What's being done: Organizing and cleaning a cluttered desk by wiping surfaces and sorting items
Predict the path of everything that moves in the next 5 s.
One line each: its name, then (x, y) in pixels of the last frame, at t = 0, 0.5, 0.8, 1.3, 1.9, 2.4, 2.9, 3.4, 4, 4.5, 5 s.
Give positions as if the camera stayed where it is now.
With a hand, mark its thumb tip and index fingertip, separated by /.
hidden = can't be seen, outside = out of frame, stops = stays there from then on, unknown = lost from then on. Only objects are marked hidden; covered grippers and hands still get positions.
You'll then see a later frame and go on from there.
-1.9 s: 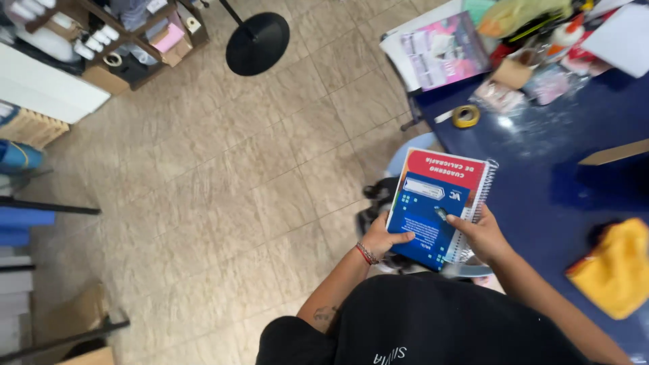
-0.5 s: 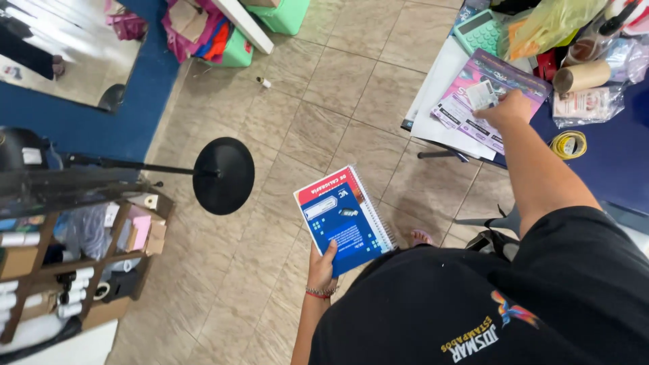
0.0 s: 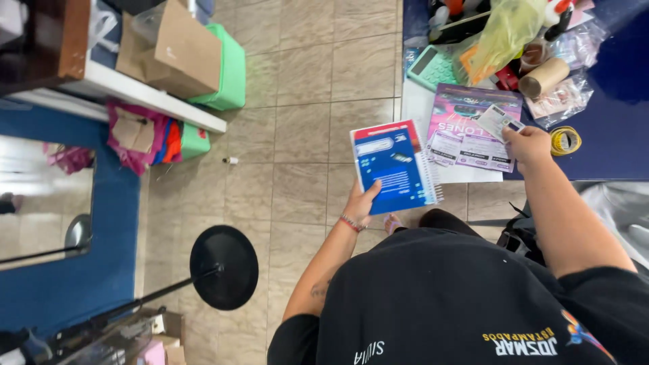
blue and red notebook stack: (392, 168) (444, 148) (446, 145) (444, 138) (449, 132) (449, 132) (449, 132) (445, 127) (447, 128) (445, 122) (466, 107)
white ID card: (500, 123) (503, 116) (510, 112) (494, 27) outside outside outside outside (494, 121) (474, 143) (451, 120)
yellow plastic bag: (504, 36) (504, 36) (504, 36) (508, 20) (493, 2) outside outside outside outside stops
mint green calculator: (434, 70) (434, 70) (434, 70) (434, 70) (450, 79) (438, 69) (458, 66) (435, 70) stops
left hand: (381, 182)/(378, 172) (432, 154)/(428, 148) (437, 152)/(422, 147) (418, 135)/(408, 124) (423, 102)/(455, 60) (426, 91)/(437, 49) (448, 87)/(444, 47) (433, 113)/(416, 85) (428, 138)/(408, 127) (430, 134)/(401, 119) (438, 129)/(437, 114)
right hand: (503, 128)/(517, 139) (501, 130)/(501, 132) (508, 126)/(509, 129) (500, 46)/(502, 53) outside outside outside outside/(514, 3) (496, 142)/(491, 142) (478, 155)/(480, 158) (462, 133)/(465, 126)

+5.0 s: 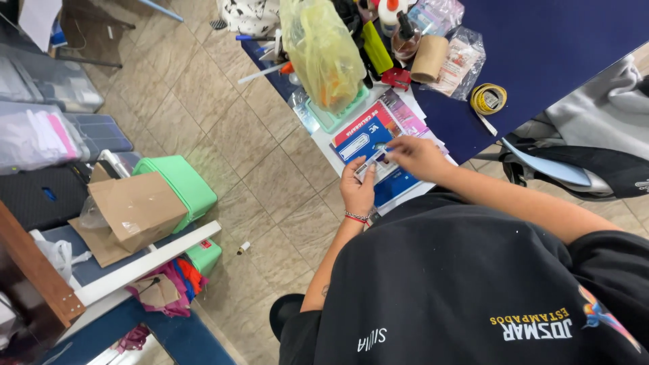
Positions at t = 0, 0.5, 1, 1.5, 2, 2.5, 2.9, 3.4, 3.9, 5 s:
clear packet of printed cards: (456, 65) (450, 67) (480, 42) (366, 125) (349, 127) (346, 132) stops
cardboard tube: (429, 59) (429, 59) (429, 59) (429, 59) (431, 62) (380, 166) (383, 175) (381, 178) (373, 186) (378, 182)
coiled yellow measuring tape: (488, 99) (488, 99) (488, 99) (488, 99) (488, 99) (488, 99) (492, 98) (416, 109) (436, 120) (436, 120)
clear packet of pink and blue items: (436, 14) (436, 14) (436, 14) (436, 14) (436, 14) (436, 14) (436, 14) (436, 14) (428, 9) (444, 46)
left hand: (372, 167)/(361, 156) (370, 167)/(368, 160) (367, 164)/(366, 155) (359, 133)/(343, 123) (344, 128)/(319, 120) (390, 156)/(376, 139) (391, 167)/(380, 152) (388, 170)/(378, 157) (378, 176)/(368, 164) (384, 174)/(374, 162)
right hand: (395, 150)/(393, 141) (459, 54)/(470, 43) (507, 20)/(510, 19) (383, 108)/(381, 107) (419, 68)/(462, 35) (443, 130)/(455, 97) (480, 100)/(501, 67) (412, 98)/(416, 84) (415, 39)/outside (446, 76)/(467, 10)

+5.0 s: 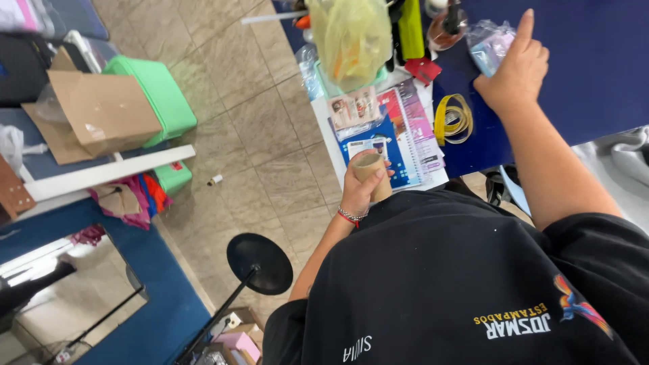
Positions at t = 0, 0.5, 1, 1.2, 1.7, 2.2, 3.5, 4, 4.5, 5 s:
cardboard tube: (372, 175) (365, 187) (360, 189) (358, 187) (334, 177) (262, 204) (47, 258) hidden hidden hidden
clear packet of pink and blue items: (493, 47) (481, 63) (457, 82) (454, 84) (449, 79) stops
left hand: (381, 171)/(374, 153) (374, 182)/(367, 163) (367, 180)/(359, 162) (366, 178)/(358, 160) (329, 172)/(330, 153) (255, 201)/(248, 188) (46, 249)/(44, 256) outside outside (127, 150)/(133, 137)
right hand: (480, 80)/(535, 12) (465, 93)/(525, 38) (446, 86)/(482, 56) (464, 70)/(475, 51) (451, 62)/(450, 52) (324, 212)/(320, 201) (107, 200)/(109, 193) unknown

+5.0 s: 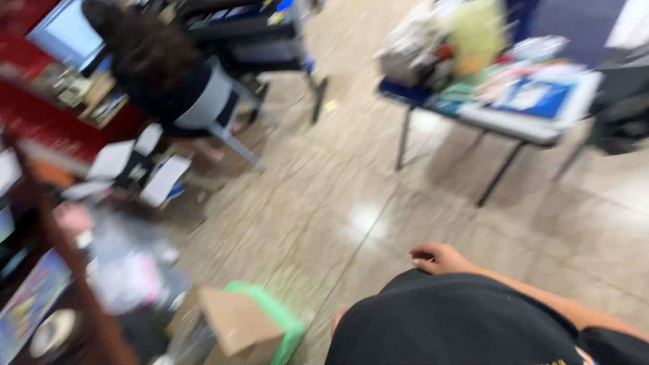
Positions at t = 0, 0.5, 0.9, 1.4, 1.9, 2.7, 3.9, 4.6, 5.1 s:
folded white order form: (462, 7) (462, 7) (462, 7) (462, 7) outside outside outside outside outside
left hand: (344, 259)/(337, 253) (450, 193)/(444, 188) (543, 106)/(541, 108) (534, 106)/(531, 108) (567, 142)/(563, 145) (568, 20)/(564, 21) outside outside (618, 2)/(596, 16)
right hand: (416, 261)/(411, 252) (638, 231)/(630, 222) outside (584, 27)/(575, 26) (482, 12)/(474, 17) outside outside outside outside

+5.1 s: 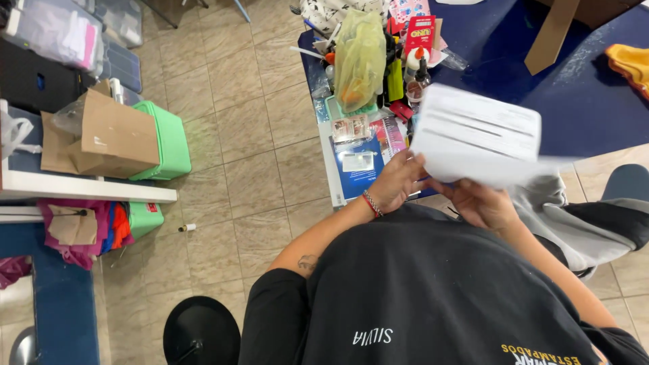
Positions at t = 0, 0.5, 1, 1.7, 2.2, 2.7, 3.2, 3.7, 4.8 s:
folded white order form: (479, 140) (466, 118) (454, 123) (450, 126) (447, 127) (444, 127) (436, 146) (446, 113) (390, 138)
red UNO box: (420, 35) (420, 35) (420, 35) (420, 35) (420, 35) (420, 35) (420, 35) (420, 35) (466, 27)
brown cardboard scrap: (438, 32) (438, 32) (438, 32) (438, 32) (438, 32) (438, 32) (438, 32) (438, 32) (455, 46)
left hand: (423, 155)/(425, 148) (403, 119)/(400, 117) (390, 119)/(388, 116) (389, 124)/(387, 119) (391, 125)/(389, 121) (390, 125)/(388, 120) (372, 150)/(380, 147) (404, 144)/(415, 134) (368, 172)/(375, 166)
right hand: (459, 180)/(471, 153) (525, 168)/(503, 152) (514, 120)/(512, 114) (503, 126)/(505, 125) (504, 124)/(506, 124) (501, 123)/(505, 123) (494, 130)/(474, 138) (491, 66)/(456, 78) (467, 21)/(461, 29)

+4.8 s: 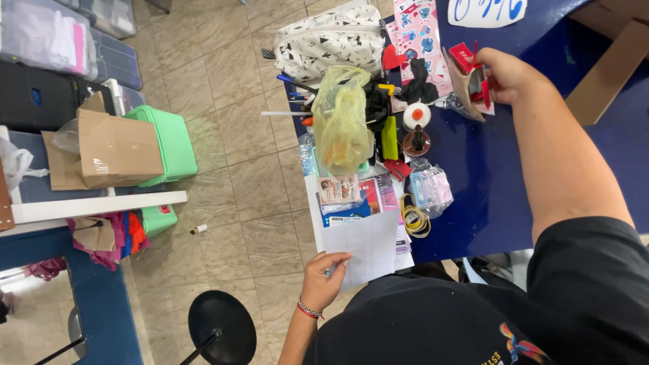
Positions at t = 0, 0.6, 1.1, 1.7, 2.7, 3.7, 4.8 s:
folded white order form: (361, 247) (382, 241) (455, 214) (469, 203) (385, 243) outside (78, 251)
red UNO box: (473, 73) (522, 128) (477, 223) (502, 231) (472, 254) (220, 355) (72, 288)
brown cardboard scrap: (461, 86) (495, 132) (464, 219) (487, 211) (411, 249) (194, 359) (83, 247)
left hand: (343, 262)/(351, 257) (359, 256)/(370, 246) (441, 249)/(442, 239) (456, 233)/(452, 229) (376, 263)/(375, 253) outside/(192, 364) (96, 282)/(90, 273)
right hand: (475, 64)/(468, 71) (523, 119)/(503, 117) (481, 222)/(472, 213) (514, 228)/(501, 216) (494, 239)/(460, 237) (235, 334)/(239, 324) (91, 247)/(65, 233)

